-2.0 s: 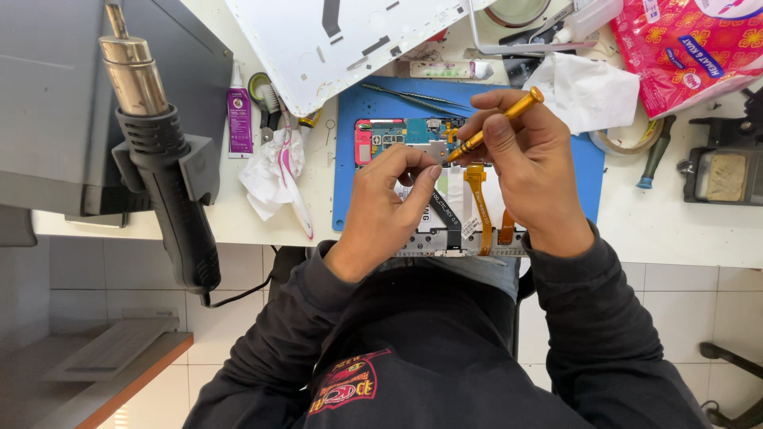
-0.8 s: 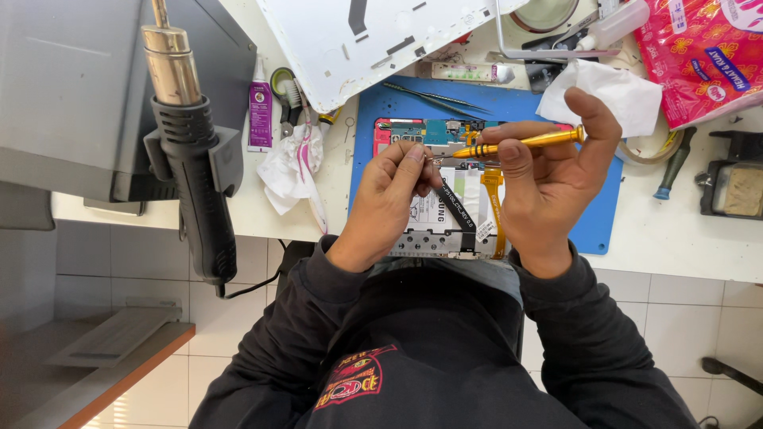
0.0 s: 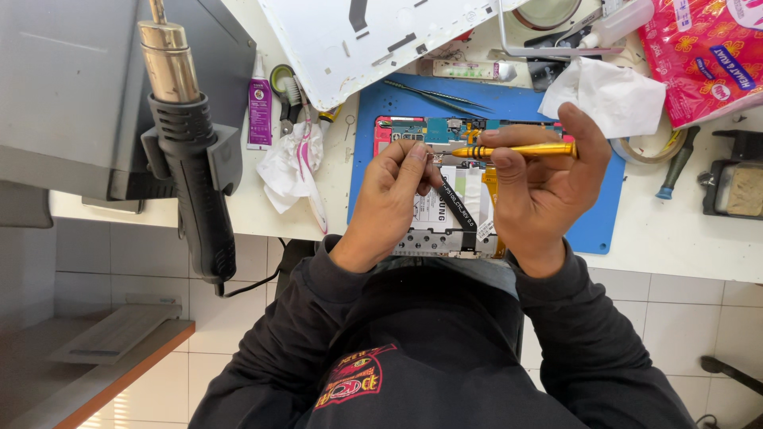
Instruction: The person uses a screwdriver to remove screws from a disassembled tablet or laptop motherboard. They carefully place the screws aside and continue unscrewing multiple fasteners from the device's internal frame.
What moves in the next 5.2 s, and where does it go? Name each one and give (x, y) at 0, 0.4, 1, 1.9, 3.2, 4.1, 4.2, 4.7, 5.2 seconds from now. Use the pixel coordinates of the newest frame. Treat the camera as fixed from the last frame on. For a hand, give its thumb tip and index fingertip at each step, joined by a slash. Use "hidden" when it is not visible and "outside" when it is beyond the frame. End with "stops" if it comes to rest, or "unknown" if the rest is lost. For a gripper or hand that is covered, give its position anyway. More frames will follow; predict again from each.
gold precision screwdriver: (513, 150) (503, 146) (508, 132) (464, 132) (416, 141) (411, 145) (407, 142) stops
left hand: (423, 148)/(433, 163) (419, 147)/(429, 162) (421, 149)/(429, 166) (396, 192)/(398, 188) (394, 203)/(399, 196) (362, 187)/(370, 142) (372, 185)/(379, 145) (373, 189)/(375, 145) (377, 188)/(381, 149)
right hand: (507, 150)/(564, 113) (478, 147)/(569, 99) (488, 131)/(557, 87) (442, 134)/(486, 87) (404, 153)/(401, 104) (403, 152)/(396, 114) (401, 151)/(386, 111) (395, 148)/(392, 110) (394, 150)/(397, 106)

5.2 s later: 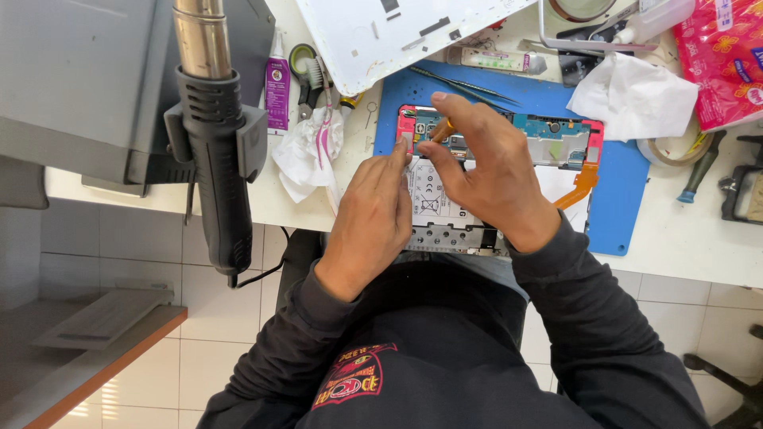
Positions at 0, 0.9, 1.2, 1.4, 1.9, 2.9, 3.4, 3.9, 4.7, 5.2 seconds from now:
gold precision screwdriver: (440, 131) (438, 138) (443, 138) (473, 129) (503, 127) (523, 133) (523, 137) (513, 128) (457, 148) (448, 146)
left hand: (399, 182)/(406, 141) (399, 179)/(398, 126) (401, 181)/(401, 132) (419, 172)/(415, 148) (439, 166)/(440, 166) (421, 156)/(431, 156) (423, 157)/(429, 155) (406, 144)/(432, 153) (369, 160)/(394, 132) (370, 162)/(390, 132)
right hand: (422, 143)/(433, 97) (423, 151)/(424, 115) (430, 147)/(438, 107) (446, 138)/(488, 83) (471, 135)/(533, 74) (495, 136)/(571, 91) (494, 142)/(576, 98) (488, 129)/(560, 83) (432, 156)/(476, 111) (425, 157)/(469, 102)

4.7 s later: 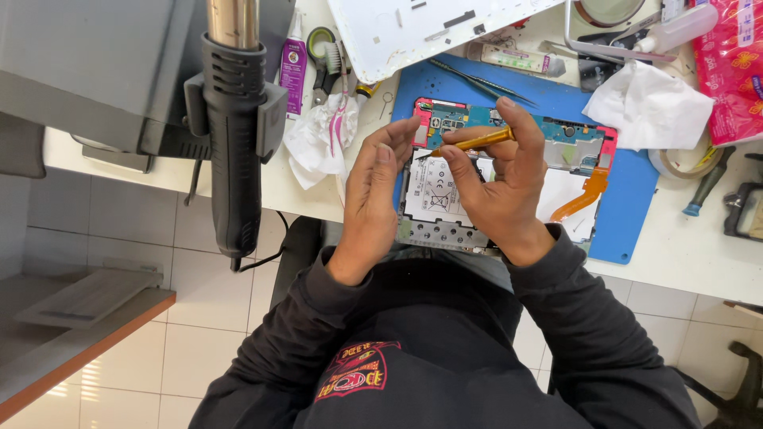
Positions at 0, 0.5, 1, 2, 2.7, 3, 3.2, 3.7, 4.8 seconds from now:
gold precision screwdriver: (475, 142) (464, 140) (435, 149) (424, 140) (427, 146) (427, 142) (426, 141) (427, 134) (425, 147)
right hand: (448, 149)/(499, 105) (439, 149)/(491, 95) (429, 157)/(432, 114) (414, 150)/(408, 102) (412, 153)/(408, 122) (405, 153)/(412, 114) (407, 152)/(413, 113) (414, 148)/(421, 98) (410, 156)/(411, 128)

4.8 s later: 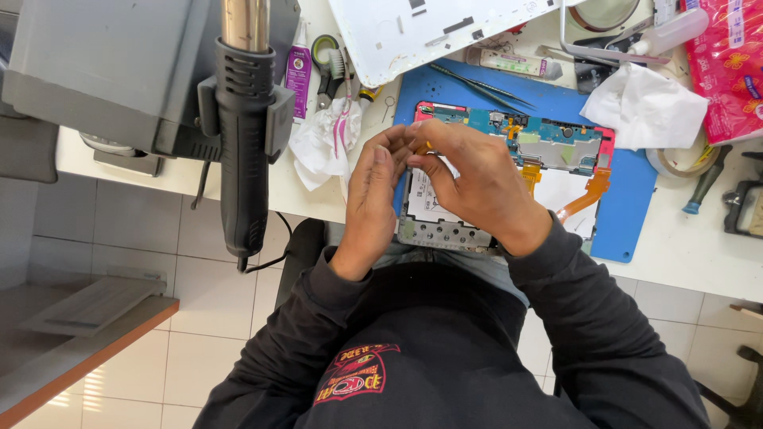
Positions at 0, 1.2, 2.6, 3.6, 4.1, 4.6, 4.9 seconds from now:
gold precision screwdriver: (427, 147) (501, 122) (533, 128) (523, 119) (497, 143) (453, 173) (451, 175)
left hand: (379, 152)/(403, 126) (443, 159)/(444, 155) (430, 146)/(439, 160) (429, 146)/(438, 156) (358, 139)/(395, 139) (346, 143)/(394, 125) (347, 143)/(393, 125)
right hand: (412, 156)/(412, 128) (465, 131)/(531, 72) (505, 131)/(583, 85) (497, 120)/(566, 75) (471, 146)/(527, 96) (432, 188)/(468, 128) (429, 189)/(462, 131)

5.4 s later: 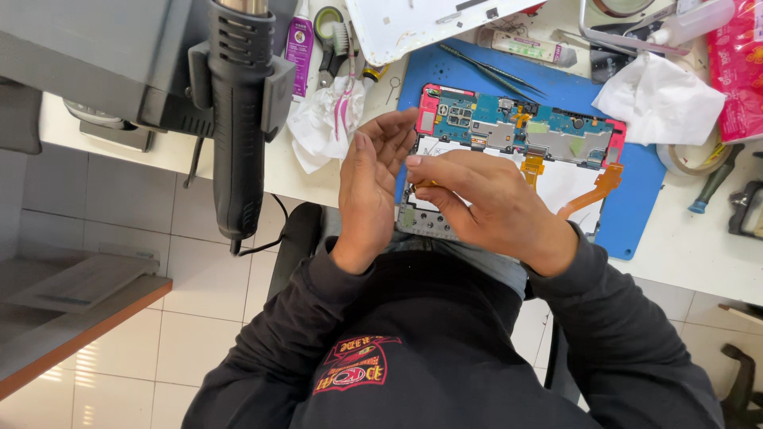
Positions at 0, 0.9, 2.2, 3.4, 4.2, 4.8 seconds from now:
gold precision screwdriver: (427, 184) hidden hidden (555, 168) (617, 159) (649, 168)
left hand: (358, 136)/(399, 116) (383, 167)/(397, 146) (378, 163)/(393, 140) (476, 178)/(473, 184) (525, 172)/(521, 185) (538, 156)/(539, 177)
right hand: (422, 188)/(407, 160) (420, 195)/(434, 201) (414, 192)/(407, 186) (539, 180)/(557, 119) (595, 167)/(652, 108) (629, 167)/(710, 125)

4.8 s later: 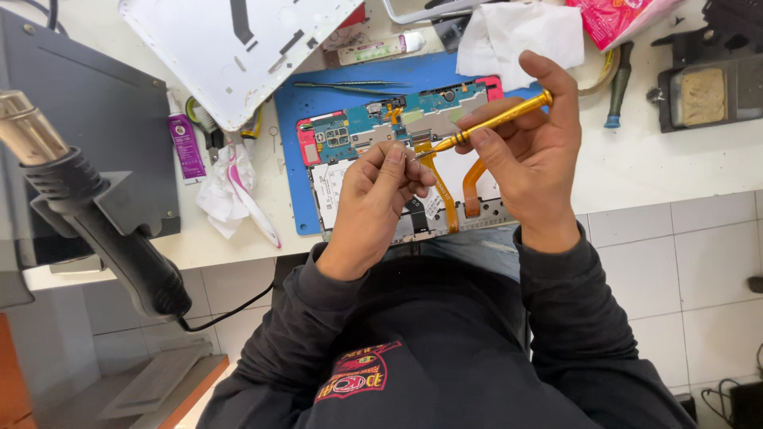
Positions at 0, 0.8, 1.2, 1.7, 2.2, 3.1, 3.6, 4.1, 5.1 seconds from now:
gold precision screwdriver: (491, 123) (469, 127) (469, 126) (465, 127) (474, 129) (508, 148) (499, 180) (494, 182) (491, 191)
bunch of tiny silver screws: (412, 156) (394, 148) (395, 148) (394, 147) (400, 151) hidden hidden hidden hidden
left hand: (399, 150)/(414, 167) (378, 147)/(393, 167) (378, 147)/(392, 165) (378, 149)/(389, 165) (391, 153)/(400, 165) (370, 156)/(396, 152) (372, 158)/(395, 153) (371, 158)/(394, 153) (379, 162)/(399, 155)
right hand: (473, 129)/(521, 63) (452, 132)/(497, 83) (452, 131)/(497, 82) (448, 132)/(492, 85) (456, 134)/(515, 78) (497, 151)/(538, 99) (484, 184)/(514, 137) (480, 187)/(509, 140) (481, 194)/(509, 152)

